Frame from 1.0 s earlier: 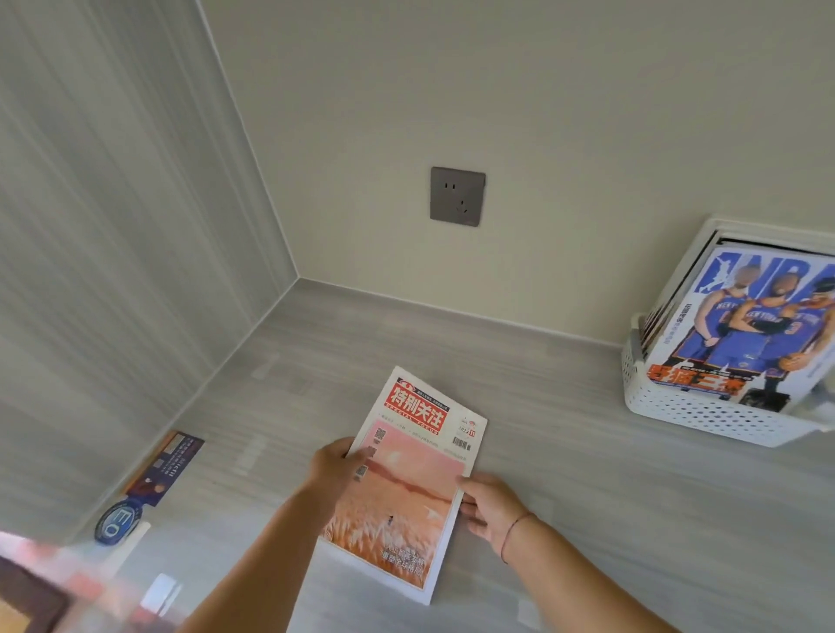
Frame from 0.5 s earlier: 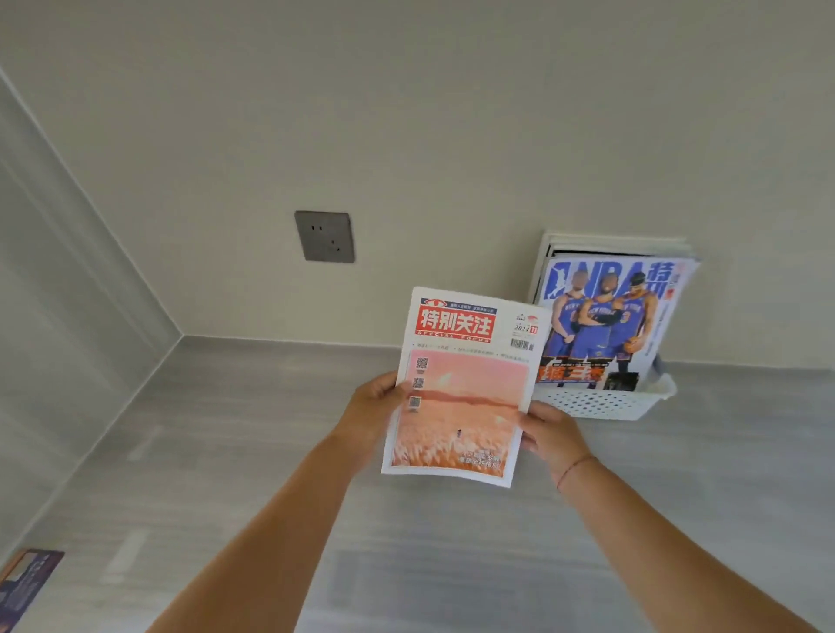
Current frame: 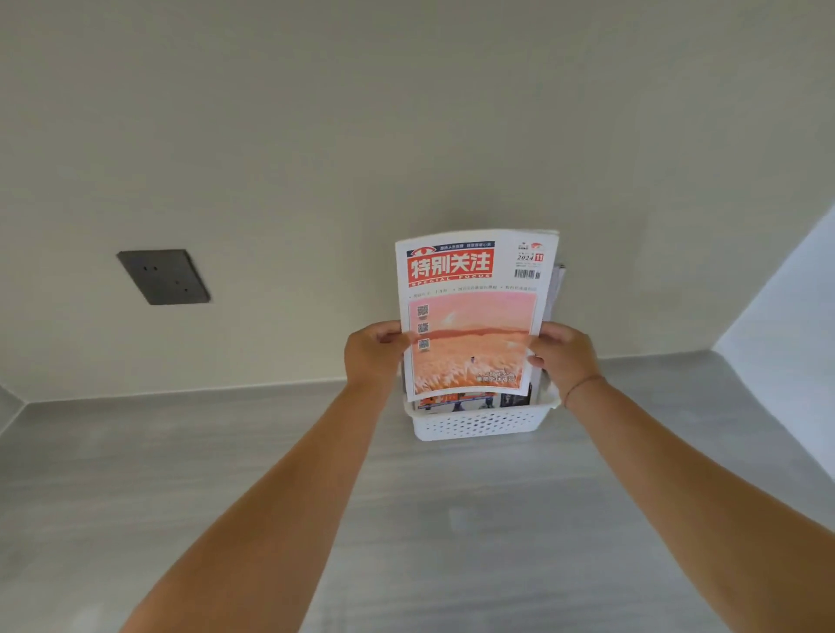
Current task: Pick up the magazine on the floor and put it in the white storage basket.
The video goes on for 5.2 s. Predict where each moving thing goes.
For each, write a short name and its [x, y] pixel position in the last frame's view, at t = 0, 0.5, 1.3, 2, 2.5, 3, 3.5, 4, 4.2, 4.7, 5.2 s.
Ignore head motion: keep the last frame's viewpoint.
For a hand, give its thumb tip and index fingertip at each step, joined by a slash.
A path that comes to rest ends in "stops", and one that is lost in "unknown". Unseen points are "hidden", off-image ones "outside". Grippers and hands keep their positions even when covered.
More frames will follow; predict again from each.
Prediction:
pink-covered magazine: [474, 317] [472, 355] [472, 355] [472, 354] [477, 360] [554, 415] [784, 515] outside outside outside outside
white perforated storage basket: [480, 418] [480, 418] [480, 418] [485, 414] [490, 421] [559, 494] [743, 595] outside outside outside outside
stack of magazines with blue NBA cover: [502, 395] [502, 395] [485, 281] [486, 279] [488, 282] [587, 329] outside outside outside outside outside
left hand: [413, 336]/[414, 327] [424, 366]/[412, 366] [441, 358]/[426, 356] [455, 355]/[438, 334] [457, 357]/[442, 345] [531, 412]/[515, 390] [752, 488]/[733, 457] outside outside outside [829, 475]/outside
right hand: [525, 339]/[517, 328] [521, 362]/[519, 364] [512, 356]/[522, 340] [512, 342]/[518, 322] [512, 351]/[516, 329] [600, 417]/[607, 395] outside outside outside outside outside

